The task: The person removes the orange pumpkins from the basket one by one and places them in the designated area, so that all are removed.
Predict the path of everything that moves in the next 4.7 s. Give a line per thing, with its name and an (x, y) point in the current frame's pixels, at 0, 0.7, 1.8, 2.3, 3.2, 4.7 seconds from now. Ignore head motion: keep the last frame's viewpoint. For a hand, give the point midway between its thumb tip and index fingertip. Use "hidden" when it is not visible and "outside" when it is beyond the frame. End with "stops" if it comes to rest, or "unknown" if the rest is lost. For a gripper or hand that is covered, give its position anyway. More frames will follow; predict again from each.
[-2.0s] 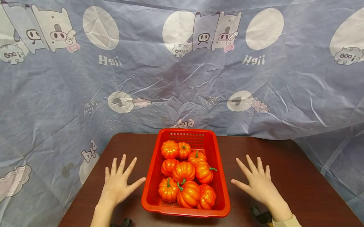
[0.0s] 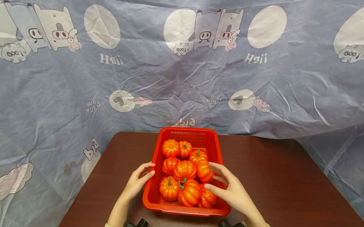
orange pumpkin with green stem: (190, 193) (190, 193) (190, 193) (190, 193) (195, 189) (231, 158)
right hand: (210, 175) (197, 181) (196, 187) (196, 187) (206, 181) (245, 159)

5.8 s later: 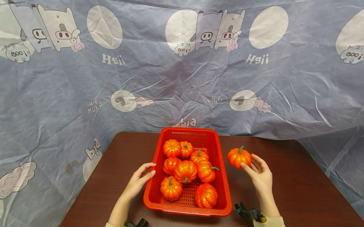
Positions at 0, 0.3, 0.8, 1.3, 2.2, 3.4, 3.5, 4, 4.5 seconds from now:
orange pumpkin with green stem: (239, 158) (239, 160) (240, 164) (240, 166) (239, 159) stops
right hand: (252, 159) (251, 161) (251, 166) (251, 167) (250, 164) (254, 160) (255, 159) (256, 154) (247, 149)

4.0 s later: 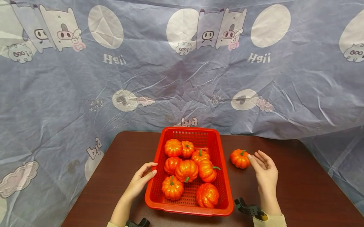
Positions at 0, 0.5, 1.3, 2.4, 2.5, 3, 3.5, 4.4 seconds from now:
right hand: (258, 154) (248, 149) (220, 146) (197, 158) (196, 159) (193, 164) (192, 167) (192, 170)

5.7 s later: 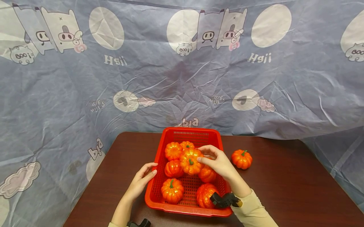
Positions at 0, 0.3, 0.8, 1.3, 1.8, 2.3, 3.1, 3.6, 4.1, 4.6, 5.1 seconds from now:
orange pumpkin with green stem: (192, 161) (196, 156) (213, 147) (228, 144) (242, 143) (255, 145) (265, 152) (266, 157) (264, 159) stops
right hand: (202, 155) (208, 150) (226, 142) (243, 140) (257, 141) (273, 146) (282, 153) (281, 157) (279, 159) stops

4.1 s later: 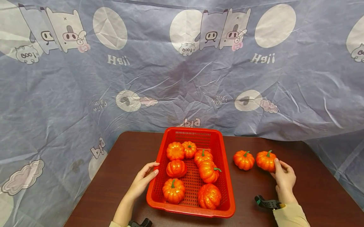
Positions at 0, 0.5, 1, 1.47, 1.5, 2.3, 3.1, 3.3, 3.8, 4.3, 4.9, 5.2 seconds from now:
right hand: (282, 161) (280, 162) (281, 163) (284, 158) (284, 158) (268, 142) (243, 143) (235, 147) (223, 160) (217, 165) (212, 167) (211, 169)

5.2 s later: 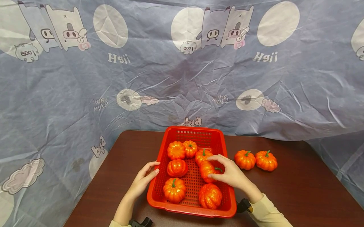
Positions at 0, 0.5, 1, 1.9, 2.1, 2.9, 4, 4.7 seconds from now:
orange pumpkin with green stem: (209, 172) (210, 172) (209, 171) (214, 162) (219, 160) (244, 154) (272, 154) (285, 156)
right hand: (212, 168) (212, 170) (211, 168) (223, 157) (227, 155) (252, 150) (280, 151) (293, 155)

